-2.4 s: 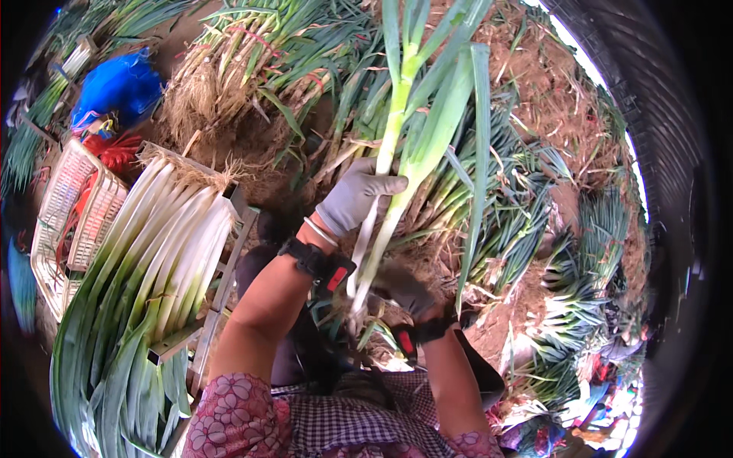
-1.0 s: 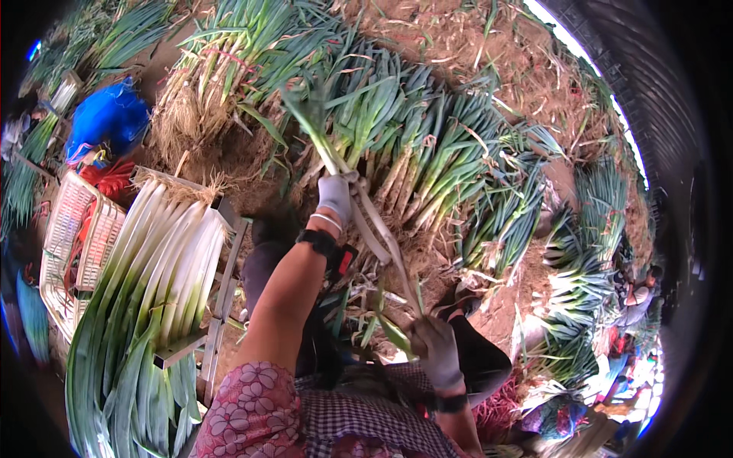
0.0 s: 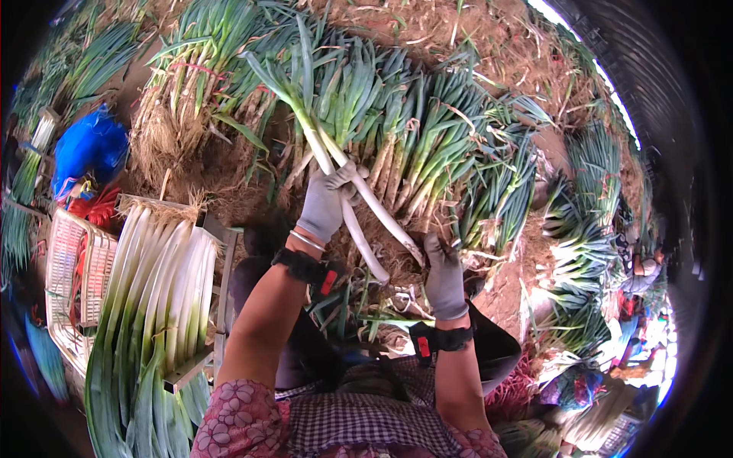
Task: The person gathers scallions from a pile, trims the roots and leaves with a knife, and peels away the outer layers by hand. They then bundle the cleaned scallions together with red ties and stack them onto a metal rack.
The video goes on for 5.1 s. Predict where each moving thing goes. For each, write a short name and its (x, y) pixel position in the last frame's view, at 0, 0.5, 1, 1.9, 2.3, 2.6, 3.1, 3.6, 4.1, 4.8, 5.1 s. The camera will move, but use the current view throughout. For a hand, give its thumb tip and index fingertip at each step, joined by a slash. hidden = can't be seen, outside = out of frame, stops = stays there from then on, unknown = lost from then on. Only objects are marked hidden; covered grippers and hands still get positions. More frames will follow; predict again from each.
scallion with thick white stalk: (323, 160) (307, 155) (302, 164) (320, 158) (316, 166) (330, 173) (342, 184) (389, 195) (364, 192) (392, 144) (340, 169)
slender scallion: (337, 153) (335, 153) (342, 161) (355, 159) (378, 170) (370, 173) (358, 180) (393, 200) (365, 202) (544, 193) (546, 179)
left hand: (349, 164)/(349, 165) (341, 181)/(349, 163) (335, 198)/(334, 184) (348, 195)/(346, 186) (340, 180)/(344, 168) (353, 181)/(353, 182) (363, 201)/(365, 198) (395, 226)/(386, 220) (382, 216)/(379, 216) (392, 213)/(392, 205) (363, 202)/(364, 202)
right hand: (434, 233)/(415, 237) (419, 250)/(427, 234) (466, 252)/(493, 226) (428, 273)/(424, 269) (420, 255)/(423, 235) (402, 272)/(401, 268) (412, 272)/(397, 267) (373, 282)/(368, 274) (422, 242)/(411, 233) (523, 217)/(526, 215) (376, 249)/(369, 245)

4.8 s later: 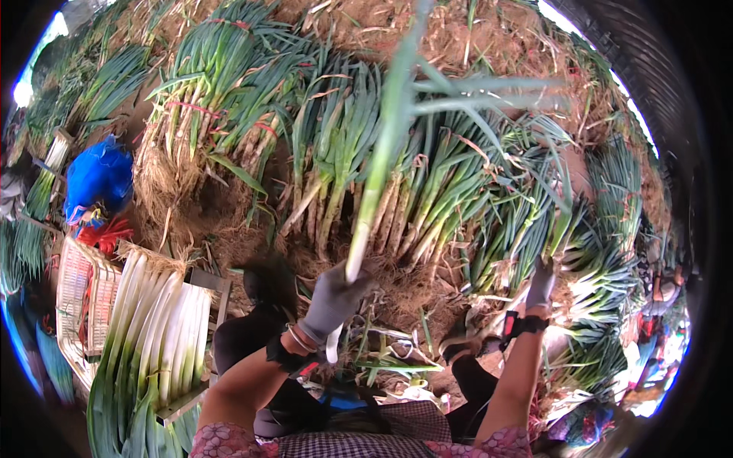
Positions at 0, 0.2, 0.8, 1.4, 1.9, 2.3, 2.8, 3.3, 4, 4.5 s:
scallion with thick white stalk: (369, 206) (321, 225) (378, 316) (98, 401) (123, 356) hidden hidden hidden hidden hidden
large scallion with broad leaves: hidden hidden hidden hidden hidden (383, 171) (372, 167) (379, 337) (305, 222) (293, 257)
left hand: (374, 278)/(375, 268) (349, 258)/(351, 256) (375, 281)/(387, 266) (104, 375)/(101, 370) (172, 312)/(157, 284) (290, 228)/(298, 218) (300, 239)/(307, 231) (365, 246)/(375, 246) (323, 222)/(338, 210) (334, 237)/(341, 226)
right hand: (532, 259)/(537, 255) (366, 304)/(360, 298) (396, 374)/(392, 361) (357, 311)/(348, 283) (362, 296)/(361, 289) (373, 255)/(378, 248) (381, 251)/(389, 232) (392, 390)/(391, 380) (374, 326)/(383, 316) (337, 273)/(349, 255)

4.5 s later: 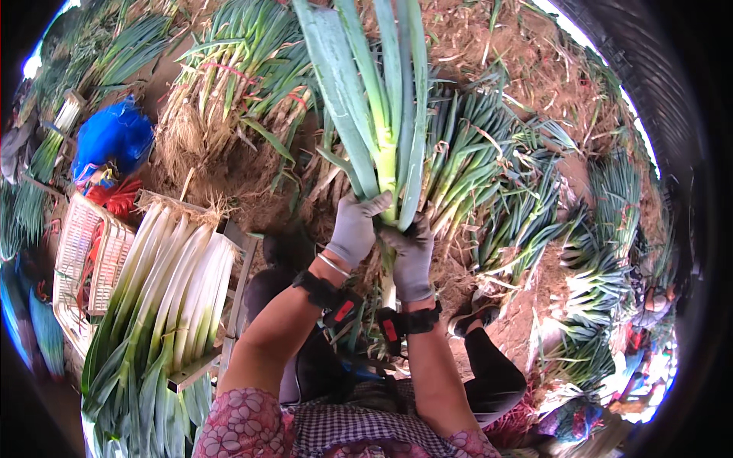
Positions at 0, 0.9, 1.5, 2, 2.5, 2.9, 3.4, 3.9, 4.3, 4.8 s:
large scallion with broad leaves: (387, 183) (370, 193) (319, 167) (327, 183) (356, 205) (340, 177) (386, 248) (374, 295) (379, 292) (409, 343)
left hand: (384, 193)/(388, 186) (381, 188)/(397, 174) (341, 155)/(360, 161) (342, 151)/(352, 155) (371, 194)/(369, 194) (363, 184)/(358, 183) (418, 217)/(421, 235) (375, 241)/(387, 235) (339, 218)/(349, 206) (382, 269)/(380, 239)
right hand: (382, 228)/(395, 211) (385, 281)/(384, 265) (388, 270)/(397, 265) (378, 302)/(378, 295) (408, 327)/(404, 332) (443, 360)/(444, 339) (420, 284)/(419, 269) (401, 310)/(414, 283) (375, 290)/(402, 251) (505, 261)/(515, 247)

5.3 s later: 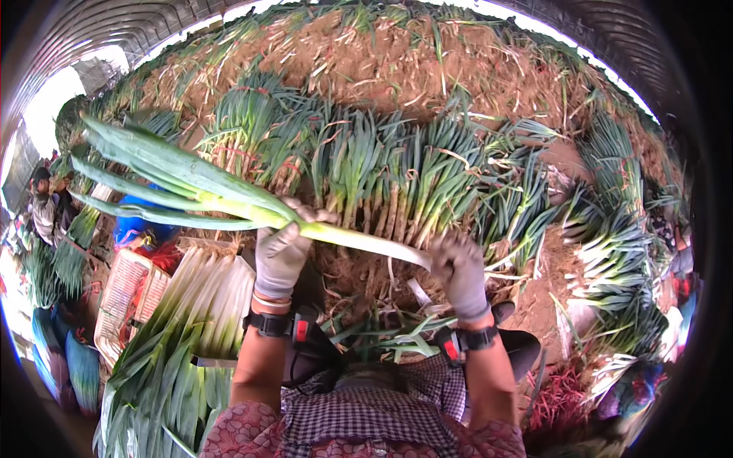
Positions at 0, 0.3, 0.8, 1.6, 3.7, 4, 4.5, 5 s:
large scallion with broad leaves: (292, 224) (267, 212) (252, 215) (271, 218) (116, 159) (96, 323) (157, 350) (155, 347)
left hand: (298, 224)/(298, 205) (250, 207)/(251, 198) (222, 214)/(224, 210) (263, 199)/(263, 200) (160, 142)/(143, 118) (88, 327)/(75, 314) (148, 349)/(144, 354) (145, 355)/(144, 358)
right hand: (444, 247)/(439, 248) (516, 248)/(513, 243) (492, 227)/(489, 227) (422, 287)/(414, 265) (303, 49)/(281, 48) (166, 289)/(163, 283) (180, 340)/(166, 327) (182, 283)/(180, 270)

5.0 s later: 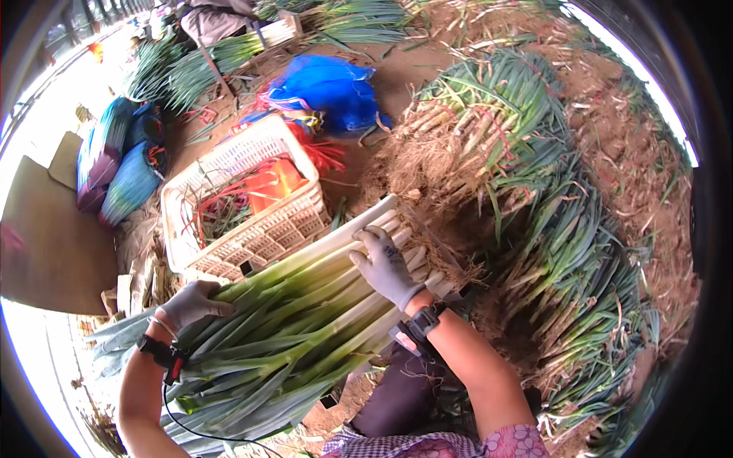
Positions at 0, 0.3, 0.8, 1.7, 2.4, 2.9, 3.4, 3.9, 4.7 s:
large scallion with broad leaves: (246, 289) (244, 289) (270, 266) (262, 258) stops
scallion with bent leaves: hidden hidden hidden (533, 273) (544, 358) (617, 349) (559, 328) (555, 307) (548, 314)
thin scallion with dark leaves: hidden hidden hidden (543, 285) (554, 341) (527, 341) stops
left hand: (232, 313)/(223, 302) (227, 313)/(222, 302) (235, 293)/(233, 276) (532, 312)/(534, 312) (544, 330)/(543, 330) (562, 359)/(559, 368) (561, 316)/(560, 316) (557, 313)/(555, 308) (555, 291)/(561, 290)
right hand: (352, 255)/(358, 233) (354, 257)/(350, 229) (359, 260)/(360, 228) (509, 284)/(506, 279) (529, 405)/(521, 405) (581, 422)/(583, 420) (531, 387)/(538, 376) (534, 348)/(547, 335) (520, 369)/(532, 357)

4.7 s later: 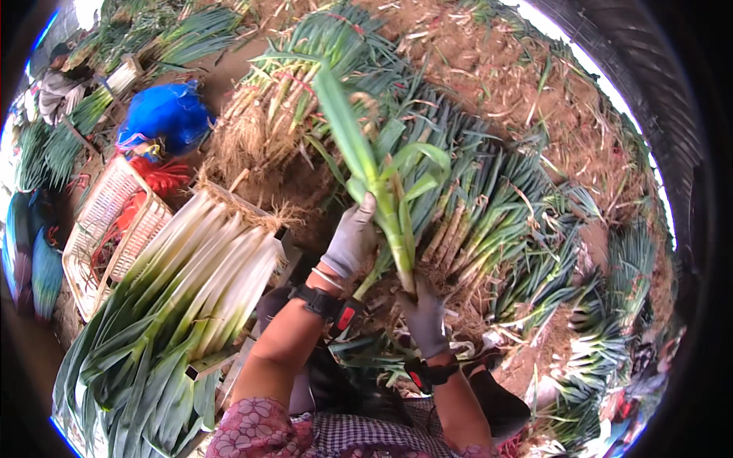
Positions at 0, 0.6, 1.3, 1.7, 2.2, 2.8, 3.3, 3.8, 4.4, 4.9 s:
scallion with bent leaves: (389, 223) (384, 236) (405, 228) (406, 250) (380, 218) (404, 241) (400, 228) (449, 298) hidden (139, 307)
left hand: (370, 195)/(389, 194) (386, 221)/(389, 222) (409, 216)/(417, 212) (402, 227)/(421, 228) (371, 189)/(381, 188) (416, 247)/(417, 249) (410, 224)/(412, 231) (482, 309)/(479, 288) (67, 222)/(51, 192) (155, 292)/(145, 279)
right hand: (397, 291)/(407, 275) (395, 292)/(399, 288) (405, 267)/(398, 268) (375, 318)/(373, 316) (396, 324)/(396, 314) (434, 351)/(429, 356) (420, 315)/(436, 290) (522, 296)/(522, 289) (601, 278)/(586, 227) (417, 278)/(409, 269)

